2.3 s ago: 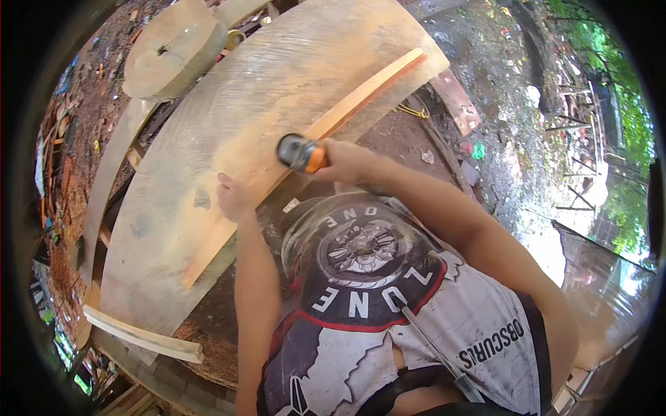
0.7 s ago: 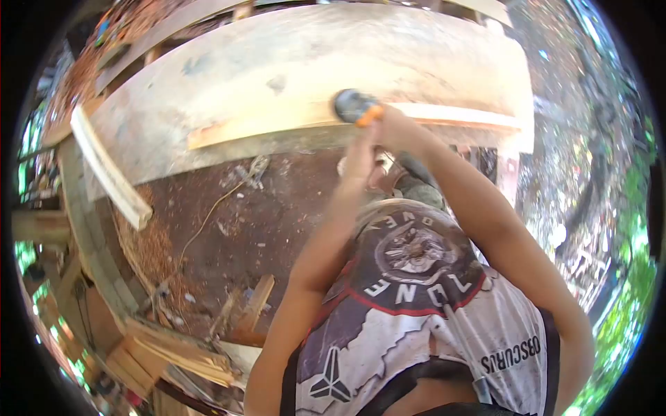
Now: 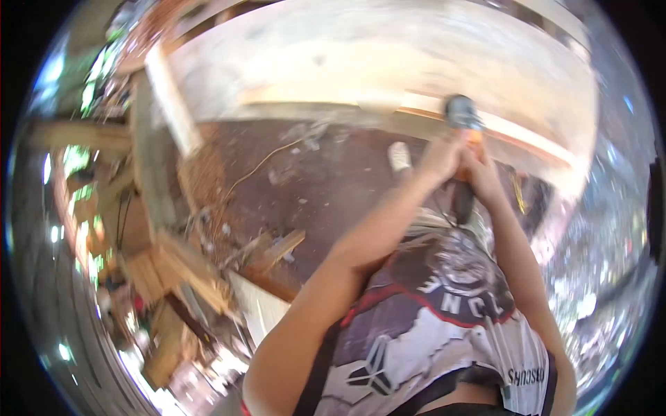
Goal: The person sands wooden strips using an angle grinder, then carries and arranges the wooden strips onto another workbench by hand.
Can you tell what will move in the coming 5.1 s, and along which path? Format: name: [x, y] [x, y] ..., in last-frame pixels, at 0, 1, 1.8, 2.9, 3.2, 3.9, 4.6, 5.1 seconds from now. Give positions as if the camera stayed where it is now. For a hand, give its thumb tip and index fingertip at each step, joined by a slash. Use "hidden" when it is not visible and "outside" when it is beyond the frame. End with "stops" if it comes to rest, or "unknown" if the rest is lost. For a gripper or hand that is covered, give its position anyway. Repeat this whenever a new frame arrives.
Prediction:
orange and grey angle grinder: [468, 133] [579, 196] [568, 201] [435, 138] [475, 148] [489, 158] [560, 193] [576, 201]
left hand: [462, 130]/[465, 140] [592, 201]/[580, 205] [577, 193]/[565, 203] [425, 125]/[438, 141] [471, 136]/[478, 147] [488, 145]/[489, 159] [569, 190]/[559, 198] [588, 203]/[572, 207]
right hand: [464, 145]/[459, 138] [571, 200]/[564, 192] [566, 203]/[559, 196] [429, 149]/[439, 143] [471, 164]/[476, 158] [488, 169]/[491, 163] [553, 203]/[549, 194] [571, 206]/[564, 201]

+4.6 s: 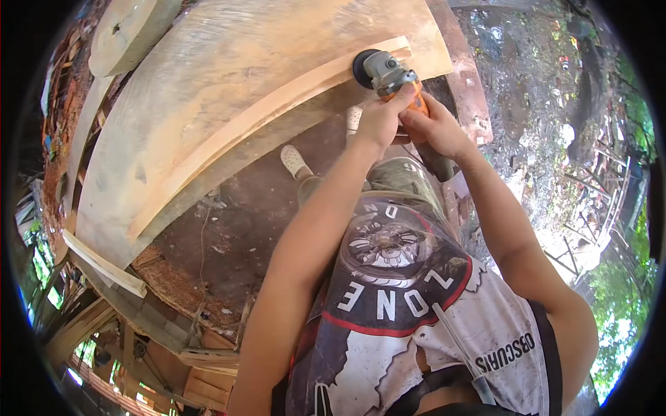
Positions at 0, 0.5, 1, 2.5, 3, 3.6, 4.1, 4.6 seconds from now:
orange and grey angle grinder: [406, 90] [440, 78] [394, 91] [240, 168] [295, 142] [372, 104] [427, 86] [377, 93]
left hand: [408, 81]/[414, 94] [453, 70]/[443, 87] [412, 86]/[409, 97] [222, 167]/[244, 154] [276, 139]/[301, 126] [367, 96]/[381, 102] [429, 77]/[432, 86] [375, 80]/[388, 91]
right hand: [404, 109]/[399, 101] [436, 90]/[428, 89] [395, 104]/[389, 101] [236, 188]/[253, 167] [289, 162]/[301, 144] [363, 122]/[370, 114] [418, 101]/[416, 98] [373, 107]/[377, 98]

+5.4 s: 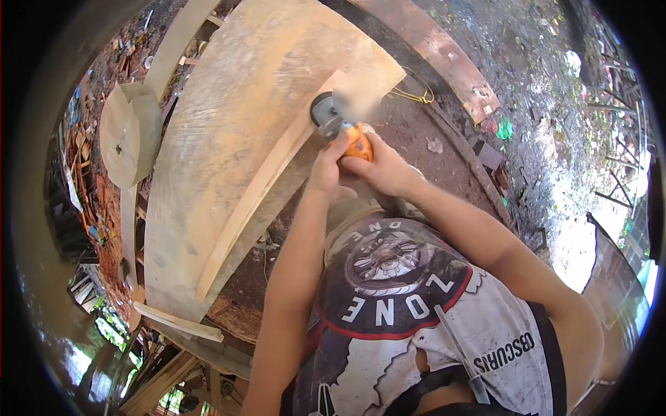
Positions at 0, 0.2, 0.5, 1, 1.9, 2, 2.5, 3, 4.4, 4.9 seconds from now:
orange and grey angle grinder: [354, 139] [366, 123] [344, 128] [261, 236] [377, 110] [381, 99] [298, 180] [241, 260] [299, 188] [297, 156]
left hand: [342, 128]/[360, 130] [358, 113]/[374, 119] [340, 126]/[356, 128] [250, 238]/[267, 223] [376, 105]/[391, 110] [381, 89]/[394, 96] [292, 182]/[313, 177] [229, 267]/[245, 254] [290, 191]/[316, 185] [293, 155]/[310, 151]
right hand: [348, 157]/[361, 141] [357, 139]/[367, 130] [345, 149]/[348, 140] [262, 257]/[272, 229] [373, 129]/[379, 118] [378, 117]/[381, 111] [302, 197]/[305, 184] [248, 274]/[252, 252] [300, 210]/[308, 192] [299, 167]/[302, 158]

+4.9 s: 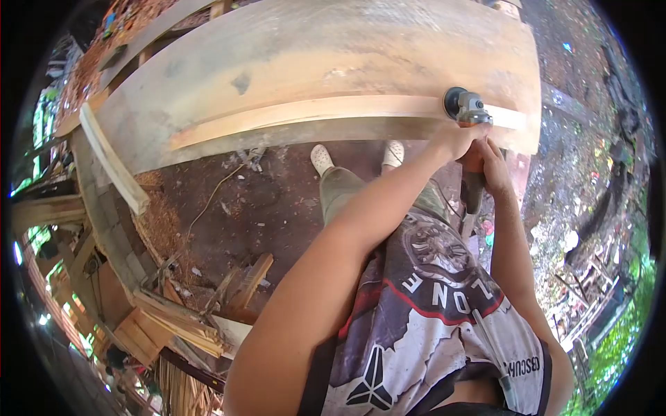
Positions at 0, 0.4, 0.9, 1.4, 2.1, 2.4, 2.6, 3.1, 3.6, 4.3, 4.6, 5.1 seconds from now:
orange and grey angle grinder: [476, 127] [387, 130] [264, 140] [281, 132] [396, 122] [331, 129] [262, 131] [268, 128] [346, 121] [461, 124] [492, 124] [533, 141]
left hand: [485, 125]/[478, 133] [388, 126]/[400, 137] [253, 141]/[278, 142] [268, 130]/[295, 136] [399, 120]/[405, 134] [334, 131]/[347, 137] [256, 131]/[279, 130] [258, 126]/[283, 129] [341, 116]/[358, 131] [310, 125]/[298, 111] [303, 123]/[289, 118] [300, 123]/[290, 113]
right hand: [480, 135]/[469, 131] [382, 139]/[389, 131] [258, 157]/[279, 140] [272, 150]/[294, 137] [391, 136]/[403, 130] [327, 141]/[345, 132] [261, 144]/[281, 133] [261, 145]/[284, 131] [333, 134]/[361, 125] [448, 130]/[462, 128] [482, 128]/[490, 125] [525, 140]/[524, 144]

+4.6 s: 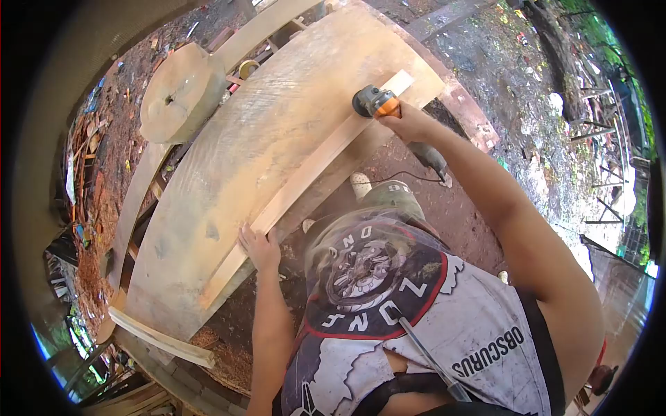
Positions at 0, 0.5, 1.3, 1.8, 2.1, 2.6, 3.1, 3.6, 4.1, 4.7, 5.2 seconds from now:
orange and grey angle grinder: [388, 107] [428, 83] [292, 213] [243, 266] [257, 256] [320, 184] [342, 157] [259, 235] [225, 278] [220, 283] [231, 271]
long wooden strip: [305, 174] [305, 172] [293, 182] stops
left hand: [273, 227]/[262, 230] [270, 229]/[259, 227] [278, 220]/[308, 221] [239, 268]/[253, 260] [251, 259]/[264, 248] [314, 184]/[331, 180] [344, 154]/[353, 157] [250, 236]/[266, 225] [215, 280]/[232, 267] [212, 285]/[224, 275] [221, 274]/[236, 260]
right hand: [383, 120]/[390, 108] [420, 90]/[425, 92] [287, 230]/[299, 207] [243, 279]/[250, 259] [254, 271]/[267, 249] [320, 198]/[333, 182] [350, 166]/[346, 169] [266, 243]/[272, 235] [227, 287]/[235, 280] [220, 290]/[229, 282] [234, 282]/[244, 273]

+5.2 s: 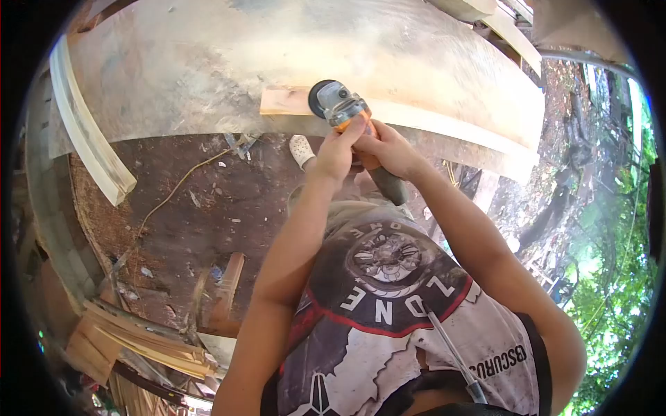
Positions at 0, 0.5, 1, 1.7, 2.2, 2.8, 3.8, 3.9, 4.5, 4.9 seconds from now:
orange and grey angle grinder: [354, 121] [433, 130] [468, 152] [311, 131] [359, 131] [469, 158] [294, 125] [296, 120] [398, 124] [463, 144]
left hand: [357, 113]/[365, 116] [444, 128]/[437, 134] [482, 150]/[473, 159] [304, 124]/[323, 134] [360, 124]/[369, 136] [481, 160]/[472, 165] [285, 118]/[305, 125] [289, 113]/[310, 119] [405, 118]/[403, 133] [473, 139]/[464, 151]
right hand: [354, 134]/[351, 135] [436, 142]/[425, 140] [465, 162]/[456, 156] [305, 146]/[309, 136] [358, 147]/[353, 138] [467, 170]/[461, 162] [288, 140]/[294, 137] [289, 135]/[301, 130] [394, 135]/[388, 135] [460, 150]/[451, 148]

